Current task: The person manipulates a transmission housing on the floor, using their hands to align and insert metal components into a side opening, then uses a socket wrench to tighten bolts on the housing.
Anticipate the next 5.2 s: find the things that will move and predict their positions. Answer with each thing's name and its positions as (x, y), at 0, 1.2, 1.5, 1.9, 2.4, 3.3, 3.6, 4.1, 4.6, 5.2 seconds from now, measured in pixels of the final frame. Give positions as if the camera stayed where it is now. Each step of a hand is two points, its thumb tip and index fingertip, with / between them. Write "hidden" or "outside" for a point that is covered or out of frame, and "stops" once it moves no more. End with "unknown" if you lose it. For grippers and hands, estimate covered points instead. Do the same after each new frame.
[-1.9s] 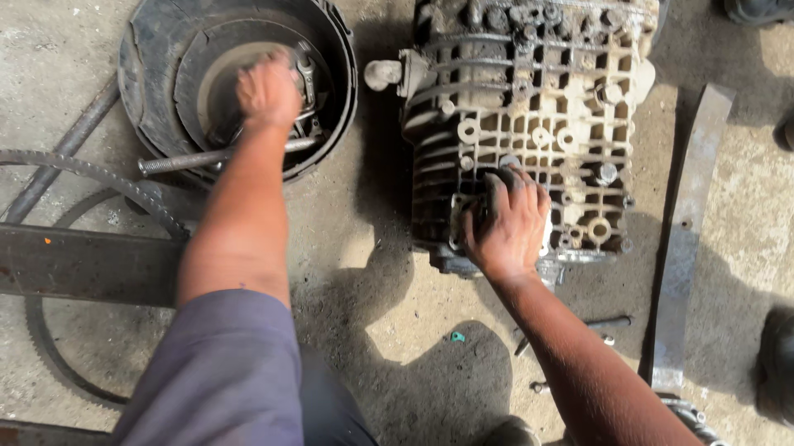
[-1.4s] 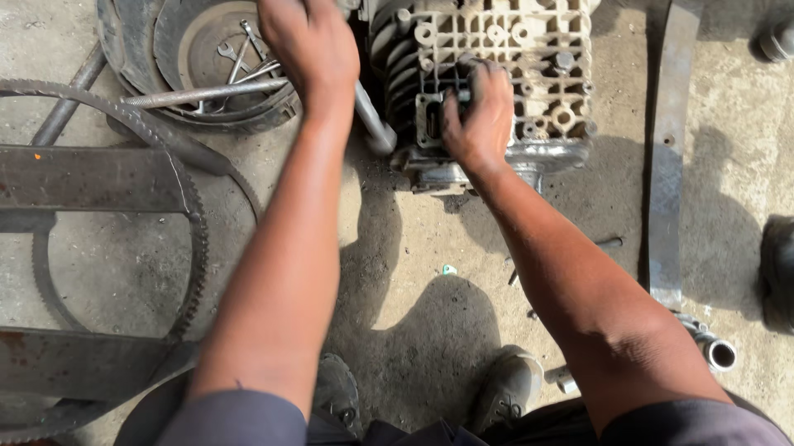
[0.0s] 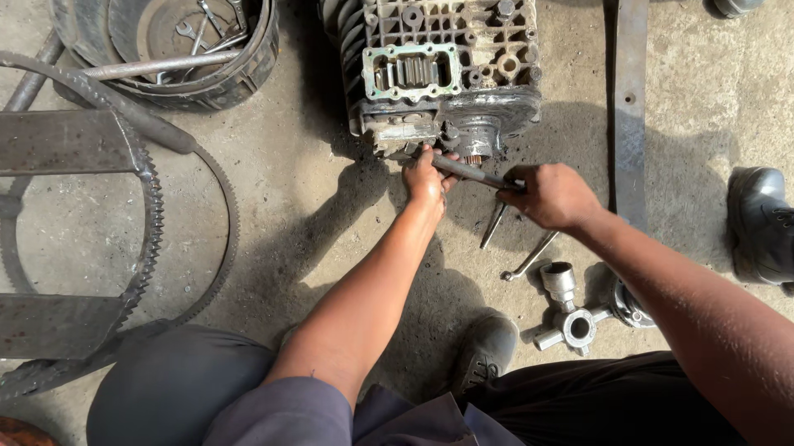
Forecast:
steel chisel bar with flared head: (469, 172) (454, 179) (456, 182) (480, 179) (479, 178) (454, 185) (465, 177) (472, 183) (479, 182) (471, 187)
left hand: (425, 144)/(437, 150) (424, 150)/(437, 167) (434, 148)/(440, 159) (458, 149)/(457, 174) (458, 145)/(457, 158) (436, 149)/(440, 163) (448, 148)/(447, 168) (454, 146)/(445, 156) (462, 153)/(460, 166) (455, 154)/(451, 160)
right hand: (499, 197)/(510, 192) (489, 199)/(496, 200) (483, 214)/(489, 213) (508, 208)/(519, 206) (509, 197)/(517, 192) (481, 218)/(492, 214) (489, 209)/(500, 205) (497, 204)/(503, 207) (504, 204)/(517, 207) (492, 213)/(502, 208)

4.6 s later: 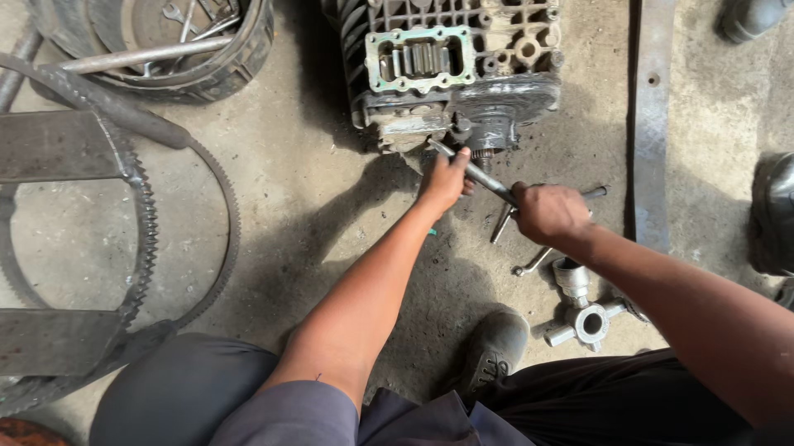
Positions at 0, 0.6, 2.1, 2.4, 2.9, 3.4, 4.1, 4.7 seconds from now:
steel chisel bar with flared head: (484, 178) (475, 184) (459, 197) (460, 200) (432, 202) stops
left hand: (465, 148)/(462, 161) (457, 148)/(453, 154) (445, 147)/(446, 161) (456, 151)/(439, 167) (446, 170)/(426, 162) (440, 167)/(429, 171) stops
right hand: (512, 202)/(525, 204) (498, 212)/(508, 206) (472, 239)/(484, 237) (468, 241)/(481, 238) (416, 230)/(420, 240) (420, 222)/(423, 233) (409, 229)/(413, 239) (415, 224)/(422, 238)

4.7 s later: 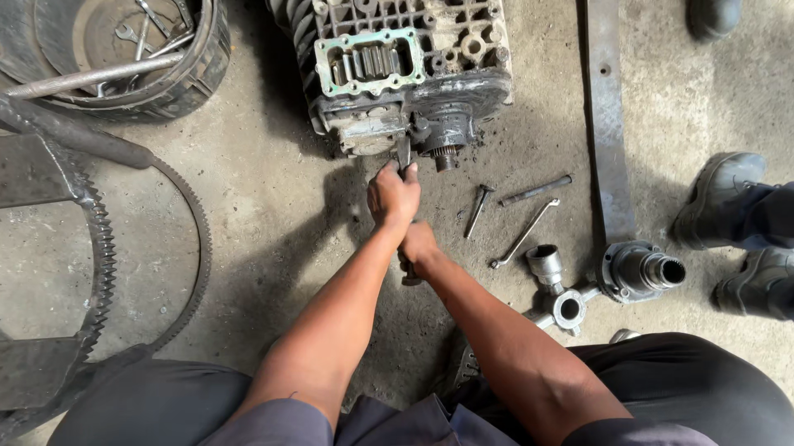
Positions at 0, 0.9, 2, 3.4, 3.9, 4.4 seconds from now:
steel chisel bar with flared head: (407, 208) (408, 207) (402, 211) (400, 209) (376, 200) (392, 217)
left hand: (414, 168)/(401, 172) (413, 162)/(402, 168) (402, 167)/(398, 180) (395, 185)/(391, 182) (366, 172)/(362, 177) (395, 182)/(392, 177)
right hand: (394, 228)/(402, 241) (392, 224)/(401, 240) (392, 233)/(393, 239) (399, 227)/(409, 221) (379, 221)/(389, 219) (382, 226)/(390, 231)

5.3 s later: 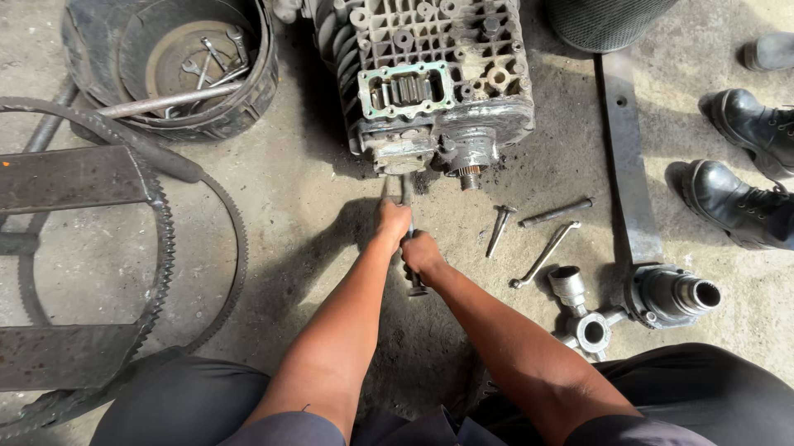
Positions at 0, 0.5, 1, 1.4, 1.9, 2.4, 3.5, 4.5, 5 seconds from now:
steel chisel bar with flared head: (411, 233) (409, 236) (315, 171) (146, 56) (107, 12) (171, 21) stops
L-shaped socket wrench: hidden hidden (231, 47) (231, 47) (231, 47) (219, 64) (368, 165) (372, 146) (378, 147)
left hand: (404, 211)/(402, 206) (414, 209)/(402, 197) (296, 128)/(299, 143) (121, 5)/(119, 20) outside (243, 57)/(236, 58) (351, 189)/(339, 180) (373, 156)/(355, 140) (367, 148)/(355, 147)
right hand: (404, 244)/(401, 250) (406, 239)/(410, 243) (352, 186)/(351, 187) (373, 89)/(386, 65) (354, 59)/(374, 15) (346, 73)/(364, 34) (416, 117)/(404, 137) (409, 129)/(402, 149) (407, 132)/(402, 148)

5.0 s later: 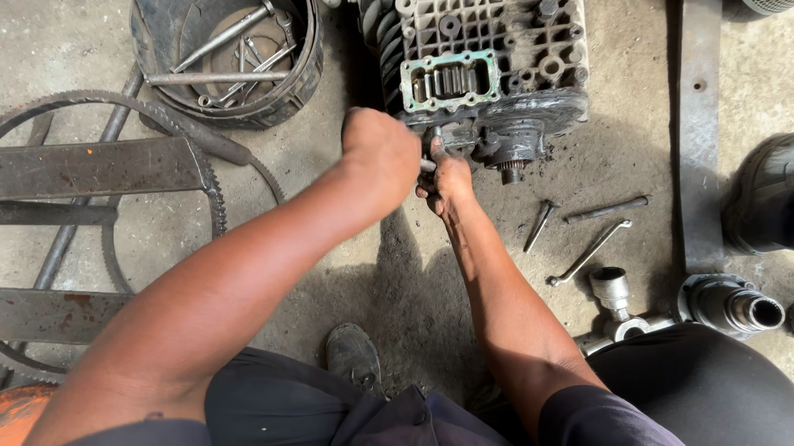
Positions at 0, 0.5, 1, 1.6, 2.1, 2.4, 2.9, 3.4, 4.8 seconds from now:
L-shaped socket wrench: (403, 156) (396, 160) (390, 160) (399, 163) (376, 179) (380, 184) (385, 188) (392, 187) (412, 181)
left hand: (389, 164)/(378, 162) (381, 147)/(378, 154) (366, 151)/(359, 161) (388, 168)/(387, 164) (353, 179)/(345, 187) (355, 192)/(355, 181) (378, 198)/(369, 195) (384, 202)/(377, 186) (405, 183)/(405, 192)
right hand: (434, 140)/(429, 155) (435, 142)/(420, 154) (427, 142)/(412, 158) (429, 148)/(418, 159) (427, 150)/(417, 163) (412, 153)/(416, 167) (422, 154)/(428, 168) (416, 161)/(419, 172) (417, 165)/(433, 167)

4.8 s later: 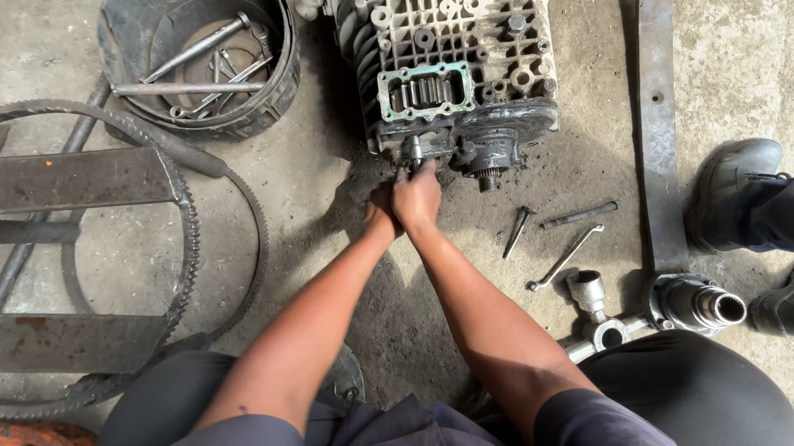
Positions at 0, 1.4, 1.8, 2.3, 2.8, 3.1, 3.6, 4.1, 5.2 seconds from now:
L-shaped socket wrench: (399, 186) (452, 187) (468, 154) (445, 156) (369, 177) (418, 189) (365, 174) (399, 188) (480, 122)
left hand: (392, 188)/(392, 197) (437, 163)/(454, 175) (423, 151)/(427, 171) (418, 145)/(424, 164) (363, 119)/(354, 131) (438, 191)/(423, 183) (402, 189)/(394, 180) (419, 188)/(403, 190) (445, 128)/(482, 144)
right hand: (405, 169)/(420, 171) (505, 189)/(485, 194) (534, 112)/(535, 111) (475, 122)/(501, 104) (323, 197)/(326, 189) (385, 224)/(389, 217) (427, 180)/(420, 183) (414, 174)/(420, 170) (455, 155)/(447, 160)

